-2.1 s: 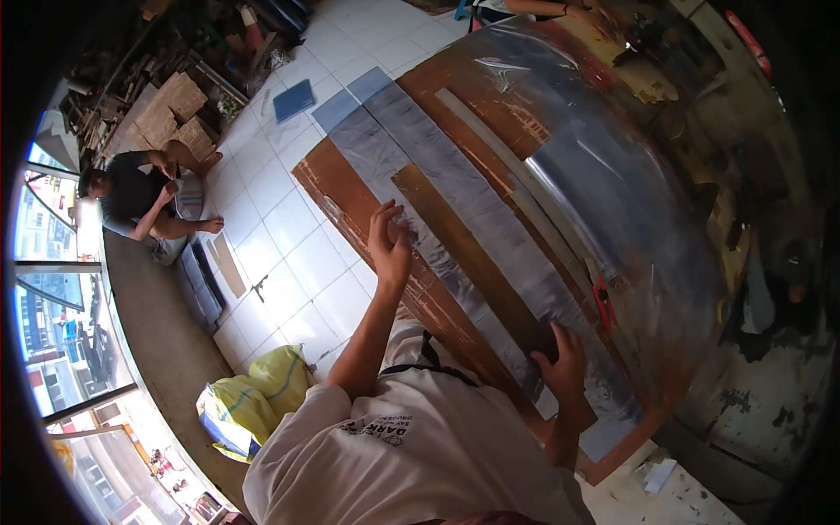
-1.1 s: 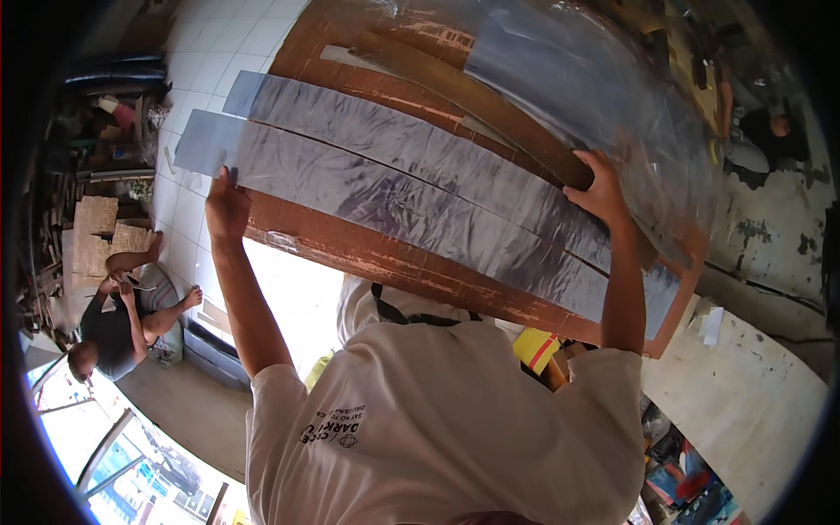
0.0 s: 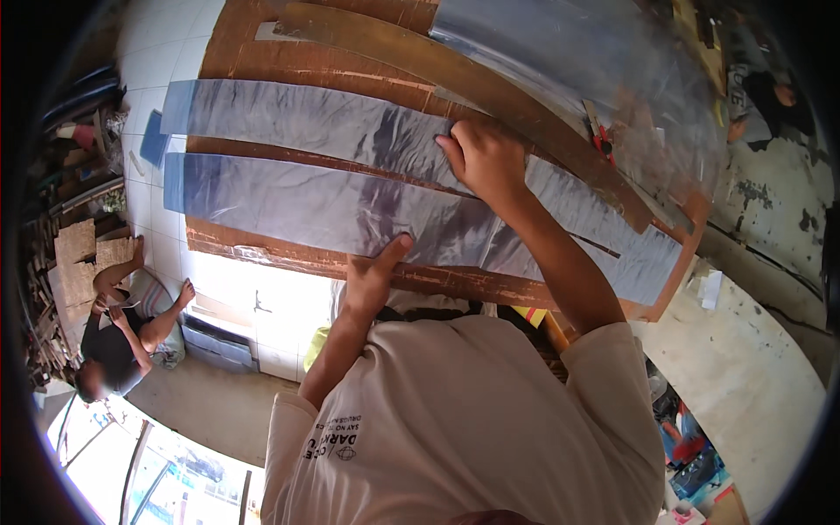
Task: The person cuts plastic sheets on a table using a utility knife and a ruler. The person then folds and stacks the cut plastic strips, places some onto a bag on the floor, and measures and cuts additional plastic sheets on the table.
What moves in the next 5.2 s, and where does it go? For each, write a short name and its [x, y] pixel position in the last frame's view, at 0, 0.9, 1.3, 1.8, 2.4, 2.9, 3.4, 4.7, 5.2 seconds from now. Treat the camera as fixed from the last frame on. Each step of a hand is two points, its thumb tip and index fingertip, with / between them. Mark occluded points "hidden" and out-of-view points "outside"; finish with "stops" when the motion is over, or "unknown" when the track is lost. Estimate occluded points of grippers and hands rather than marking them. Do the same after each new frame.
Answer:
red utility knife: [601, 138] [601, 138] [601, 138] [601, 138] [601, 138] [601, 138] [601, 138] [595, 160] [542, 226]
long brass-colored ruler: [492, 94] [492, 94] [505, 93] [524, 111] [540, 134] [497, 229] [490, 229] [492, 224] [484, 225]
straight bluish clear plastic strip: [374, 214] [394, 206] [409, 208] [415, 205] [424, 216] [407, 237] stops
L-shaped bluish clear plastic sheet: [420, 144] [426, 134] [482, 163] stops
left hand: [408, 240]/[395, 218] [410, 239]/[391, 216] [409, 249]/[374, 234] [438, 249]/[372, 230] [441, 250]/[374, 241] [480, 248]/[428, 224] [506, 245]/[443, 194] [522, 241]/[444, 191] [522, 242]/[444, 190]
right hand: [442, 139]/[462, 141] [449, 135]/[466, 139] [604, 187]/[626, 162] [615, 201]/[625, 169] [630, 251]/[646, 216] [605, 285]/[611, 256] [585, 284]/[598, 250] [602, 187]/[605, 170] [566, 242]/[545, 211]

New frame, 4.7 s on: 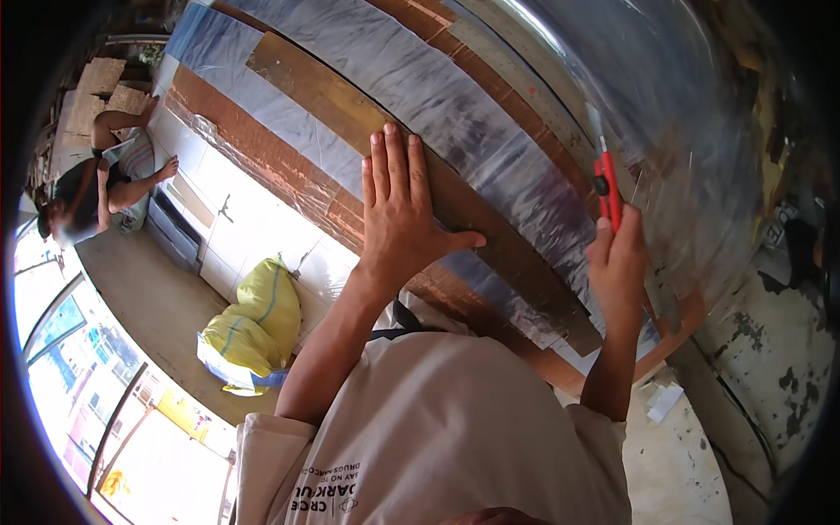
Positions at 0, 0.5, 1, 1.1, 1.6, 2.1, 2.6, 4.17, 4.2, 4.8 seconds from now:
red utility knife: [606, 184] [506, 223] [478, 200] [475, 196] [485, 212] [485, 209] [492, 215] [474, 198] [474, 198] [504, 231]
right hand: [602, 222]/[613, 206] [530, 262]/[519, 210] [518, 257]/[483, 201] [518, 256]/[483, 197] [525, 277]/[492, 216] [532, 267]/[494, 211] [530, 271]/[499, 219] [527, 254]/[486, 195] [526, 254]/[485, 193] [555, 273]/[522, 222]

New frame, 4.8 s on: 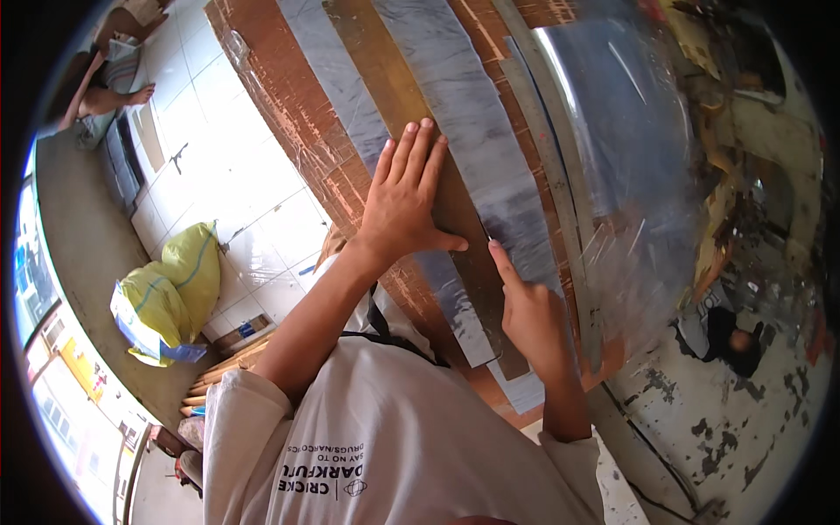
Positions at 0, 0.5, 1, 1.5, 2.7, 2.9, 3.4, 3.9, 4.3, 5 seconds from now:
red utility knife: [492, 241] [482, 211] [477, 217] [507, 259] [506, 269] [568, 270] [601, 259] [606, 273] stops
long brass-colored ruler: [448, 194] [450, 188] [442, 199] [439, 199] [433, 198] [433, 197] [440, 191] [422, 171] [420, 178] [533, 111]
straight bluish clear plastic strip: [367, 142] [367, 142] [367, 142] [367, 142] [367, 142] [367, 142] [367, 142] [367, 142] [367, 142] [363, 109]
left hand: [460, 245]/[441, 137] [462, 243]/[440, 134] [458, 244]/[439, 137] [460, 244]/[442, 136] [456, 242]/[439, 133] [458, 240]/[438, 133] [453, 207]/[442, 132] [346, 18]/outside [335, 2]/outside outside
right hand: [518, 291]/[504, 239] [501, 266]/[491, 210] [502, 277]/[481, 218] [530, 317]/[513, 257] [530, 316]/[520, 266] [555, 291]/[578, 252] [598, 270]/[615, 270] [476, 293]/[511, 256] [471, 287]/[509, 258] [551, 166]/[582, 146]

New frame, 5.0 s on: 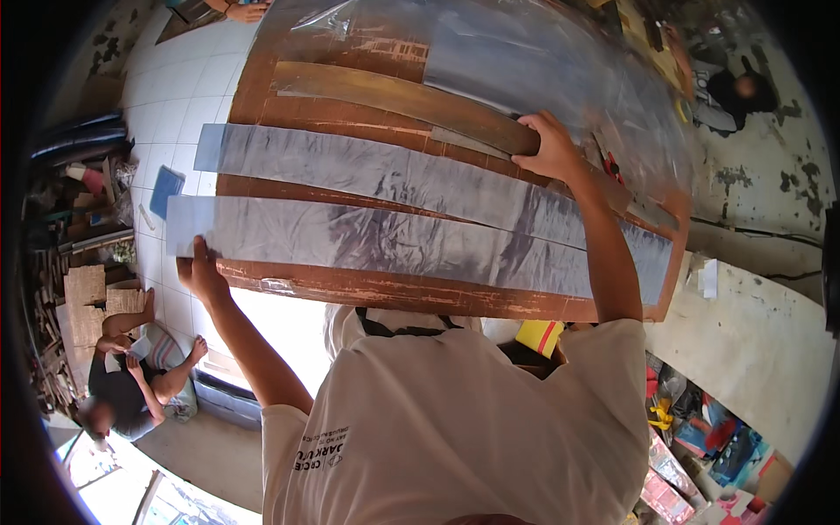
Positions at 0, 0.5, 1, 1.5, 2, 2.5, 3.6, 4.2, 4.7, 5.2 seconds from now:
red utility knife: [612, 168] [612, 168] [612, 168] [612, 168] [612, 168] [612, 168] [603, 160] [562, 234] [530, 248] [529, 247]
long brass-colored ruler: [466, 115] [472, 124] [493, 139] stops
straight bluish clear plastic strip: [387, 240] [393, 258] [404, 256] [428, 257] [458, 252] [448, 258] [441, 251] [438, 262] stops
L-shaped bluish clear plastic sheet: [453, 186] [453, 186] [453, 186] [453, 186] [497, 198] [479, 198] [493, 204] stops
left hand: [198, 239]/[188, 234] [202, 272]/[202, 271] [259, 267]/[234, 267] [510, 302]/[515, 297] [531, 287]/[525, 282] [538, 283]/[522, 269] [478, 279]/[497, 259] [475, 286]/[478, 278] [487, 281]/[492, 281] [486, 277]/[490, 272]
right hand: [518, 156]/[521, 123] [514, 163]/[520, 129] [555, 258]/[560, 236] [578, 274]/[586, 251] [539, 227]/[545, 222] [518, 217]/[532, 215] [602, 169]/[608, 152] [572, 250]/[562, 223] [566, 262]/[534, 246] [568, 263]/[535, 245]

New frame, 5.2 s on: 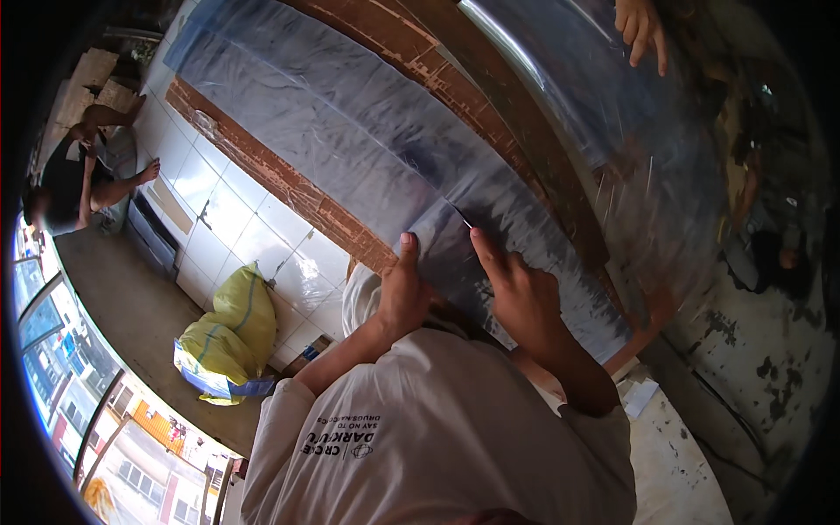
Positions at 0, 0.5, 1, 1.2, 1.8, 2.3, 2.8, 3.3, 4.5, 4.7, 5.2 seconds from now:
red utility knife: [472, 228] [545, 250] [599, 202] [606, 231] stops
straight bluish clear plastic strip: [387, 194] [386, 199] [389, 207] [394, 195] [370, 212] [465, 37] [528, 67] stops
L-shaped bluish clear plastic sheet: [466, 157] [466, 157] [466, 157] [466, 157] [466, 157] [466, 157] [466, 157] [502, 198] [438, 127] [428, 115] [429, 132]
left hand: [406, 233]/[420, 234] [411, 247]/[410, 238] [401, 241]/[430, 234] [400, 235]/[423, 226] [212, 146]/[233, 115] outside [270, 9]/outside [247, 43]/[237, 27] [250, 47]/[241, 29] [221, 22]/[196, 19] [212, 19]/[199, 20]
right hand: [507, 278]/[480, 231] [553, 271]/[554, 240] [604, 216]/[618, 199] [512, 270]/[514, 250] [555, 377]/[571, 360] [641, 246]/[651, 226] [617, 267]/[637, 262] [570, 337]/[581, 349] [589, 335]/[591, 347] [603, 324]/[611, 332] [593, 339]/[613, 348]

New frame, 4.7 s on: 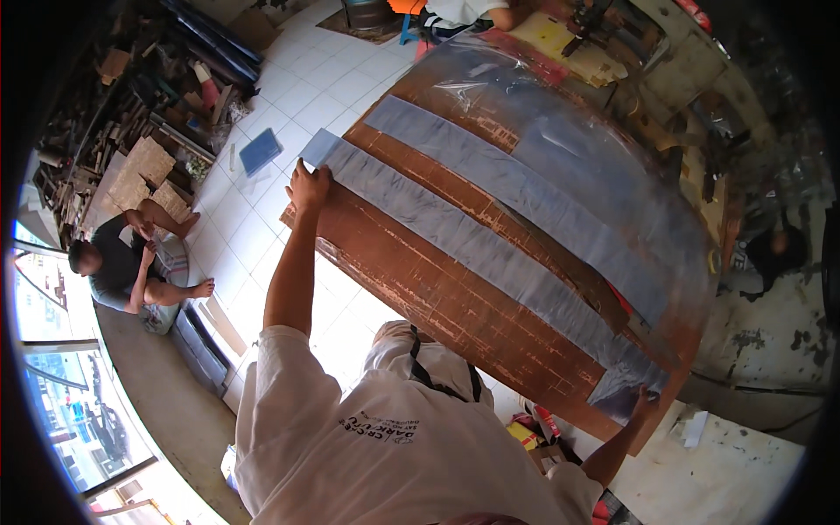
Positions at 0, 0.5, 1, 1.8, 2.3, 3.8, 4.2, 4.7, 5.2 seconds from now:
L-shaped bluish clear plastic sheet: [486, 252] [489, 262] [507, 290] [514, 299] [492, 382] [226, 393] [309, 423] [280, 470] [247, 486]
left hand: [324, 165]/[300, 156] [314, 160]/[298, 157] [310, 175]/[311, 169] [245, 161]/[239, 146] [233, 268]/[237, 259] [274, 374]/[264, 368] [299, 465]/[305, 457] [310, 512]/[301, 503] outside/[279, 516]
right hand: [643, 385]/[651, 390] [637, 400]/[657, 402] [632, 405]/[653, 404] [516, 333]/[540, 284] [547, 447]/[571, 393] [226, 414]/[207, 376] [435, 366]/[441, 359] [430, 347]/[432, 344] [404, 363]/[407, 357]

